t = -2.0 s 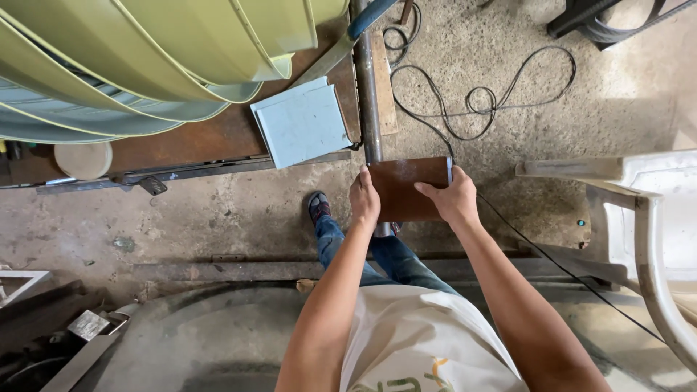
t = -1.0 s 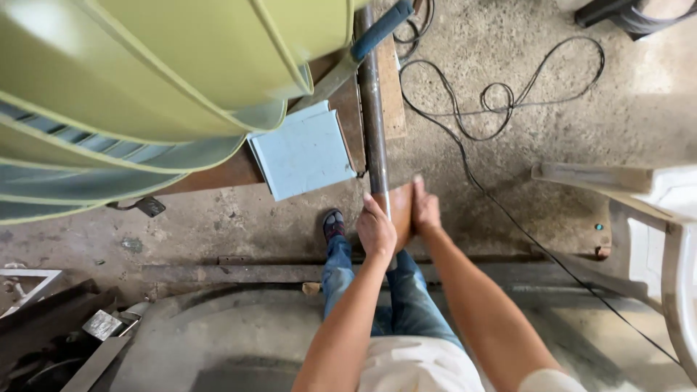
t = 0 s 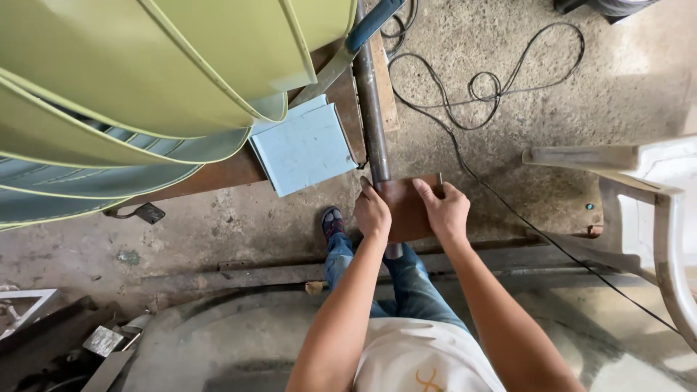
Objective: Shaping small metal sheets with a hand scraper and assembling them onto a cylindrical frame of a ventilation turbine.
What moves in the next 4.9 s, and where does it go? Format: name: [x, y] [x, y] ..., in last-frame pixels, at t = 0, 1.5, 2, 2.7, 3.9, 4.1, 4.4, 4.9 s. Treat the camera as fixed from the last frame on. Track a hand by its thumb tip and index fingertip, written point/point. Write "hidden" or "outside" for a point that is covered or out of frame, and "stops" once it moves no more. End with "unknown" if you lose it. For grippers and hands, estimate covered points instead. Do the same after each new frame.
small brown metal sheet: [409, 208] [397, 211] [392, 212] [395, 221] [390, 211] stops
right hand: [417, 181]/[427, 197] [409, 179]/[403, 204] [410, 170]/[404, 204] [408, 183]/[401, 199] [401, 174]/[388, 185] [408, 169]/[388, 187] [406, 170]/[393, 189] [413, 173]/[402, 193]

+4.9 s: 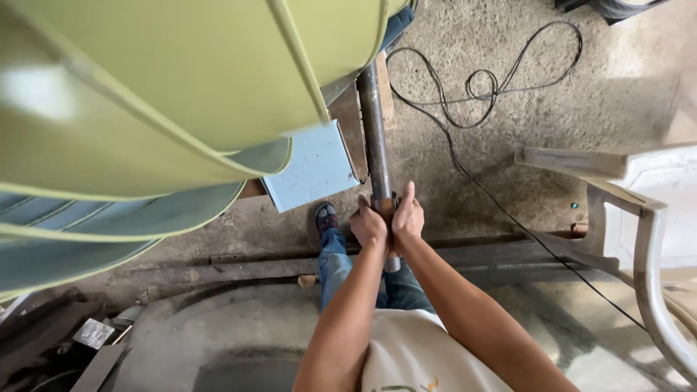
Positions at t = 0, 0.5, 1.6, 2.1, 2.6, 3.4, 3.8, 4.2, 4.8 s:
small brown metal sheet: [387, 223] [387, 217] [390, 227] [388, 226] [387, 226] [392, 228] [392, 229] [392, 231] [376, 233]
left hand: [360, 195]/[372, 209] [358, 190]/[373, 205] [362, 193]/[380, 208] [361, 194]/[378, 210] [365, 198]/[372, 204] [359, 197]/[374, 212] [363, 198]/[375, 209] [362, 196]/[376, 208] [284, 244]/[286, 245]
right hand: [411, 183]/[399, 199] [412, 184]/[401, 198] [390, 235]/[397, 214] [394, 234]/[392, 214] [390, 262]/[396, 210] [389, 267]/[398, 197] [392, 267]/[397, 198] [394, 266]/[397, 196] [396, 226]/[400, 201]

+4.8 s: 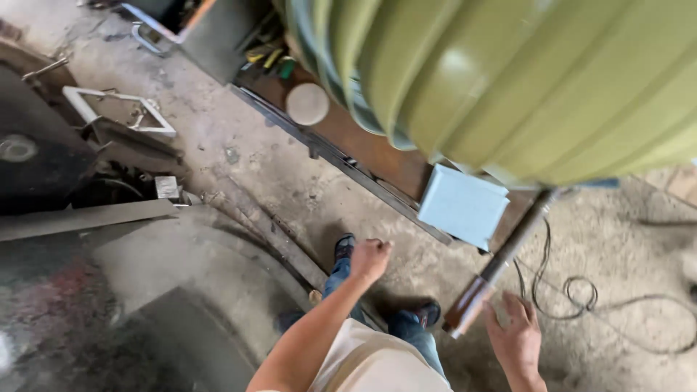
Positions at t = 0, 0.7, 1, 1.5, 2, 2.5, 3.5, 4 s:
small brown metal sheet: [466, 306] [466, 306] [466, 306] [466, 306] [466, 306] [470, 309] [511, 297] [512, 302]
yellow-handled hammer: hidden [289, 44] [297, 22] [248, 19] [353, 219] [560, 355] [582, 363] [569, 372]
left hand: [391, 247]/[386, 250] [272, 61]/[267, 52] [274, 42]/[270, 45] [258, 80]/[266, 92] [328, 294]/[323, 289] [472, 305]/[452, 284] [525, 306]/[518, 283] [520, 306]/[520, 289]
right hand: [488, 308]/[506, 294] [361, 254]/[372, 251] [360, 277]/[373, 276] [350, 239]/[362, 235] [316, 238]/[329, 213] [550, 373]/[557, 369] [584, 385]/[592, 364] [573, 391]/[581, 371]

